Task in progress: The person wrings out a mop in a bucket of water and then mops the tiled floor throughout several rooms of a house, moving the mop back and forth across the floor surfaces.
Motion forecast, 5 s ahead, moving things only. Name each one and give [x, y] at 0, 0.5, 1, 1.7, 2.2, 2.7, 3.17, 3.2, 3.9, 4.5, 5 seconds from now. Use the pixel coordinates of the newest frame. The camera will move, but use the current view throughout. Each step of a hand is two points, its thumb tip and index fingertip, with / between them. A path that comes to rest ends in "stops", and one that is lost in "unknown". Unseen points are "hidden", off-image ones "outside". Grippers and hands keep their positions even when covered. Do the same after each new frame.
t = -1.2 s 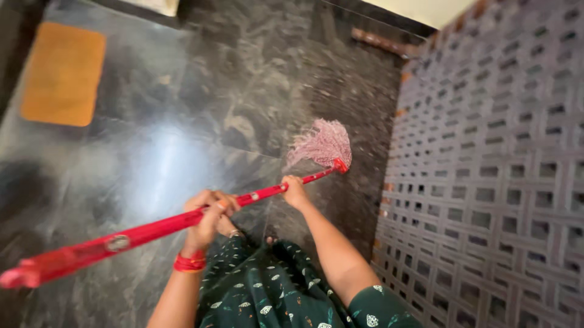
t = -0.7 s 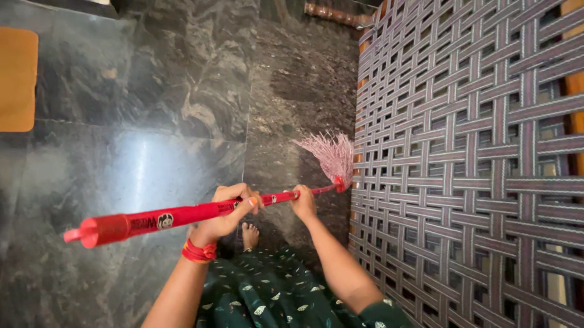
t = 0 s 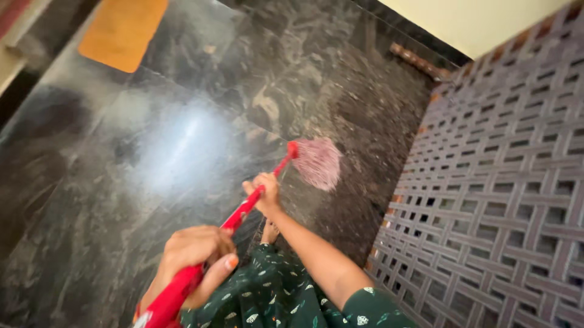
red-handled string mop: [253, 200] [163, 219] [203, 213] [173, 244] [14, 324] [33, 320] [153, 270] [162, 265] [287, 283] [195, 307] outside
left hand: [232, 257]/[209, 268] [135, 305]/[112, 314] [87, 258]/[95, 268] outside outside outside outside [12, 324]/outside [245, 300]/[238, 303] outside outside
right hand: [247, 183]/[259, 189] [160, 219]/[171, 209] [214, 215]/[221, 209] [204, 215]/[215, 220] [65, 287]/[80, 274] [91, 288]/[96, 278] [184, 255]/[184, 248] [192, 252]/[192, 245] [302, 271]/[302, 270] [217, 265]/[227, 271] outside

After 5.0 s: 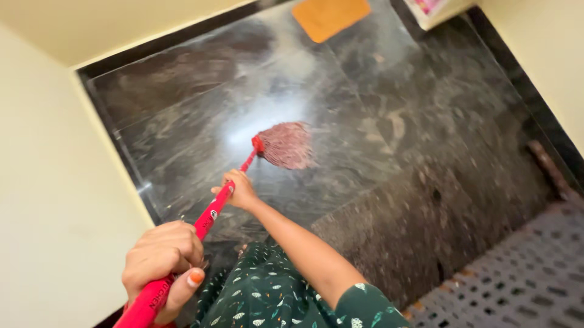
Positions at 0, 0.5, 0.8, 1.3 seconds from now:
red-handled string mop: [223, 197] [177, 222] [200, 216] [218, 212]
left hand: [205, 269]/[183, 276] [137, 273]/[109, 291] [112, 246]/[102, 263] [158, 223]/[149, 243]
right hand: [212, 192]/[227, 187] [189, 215]/[194, 209] [215, 216]/[224, 209] [236, 203]/[235, 203]

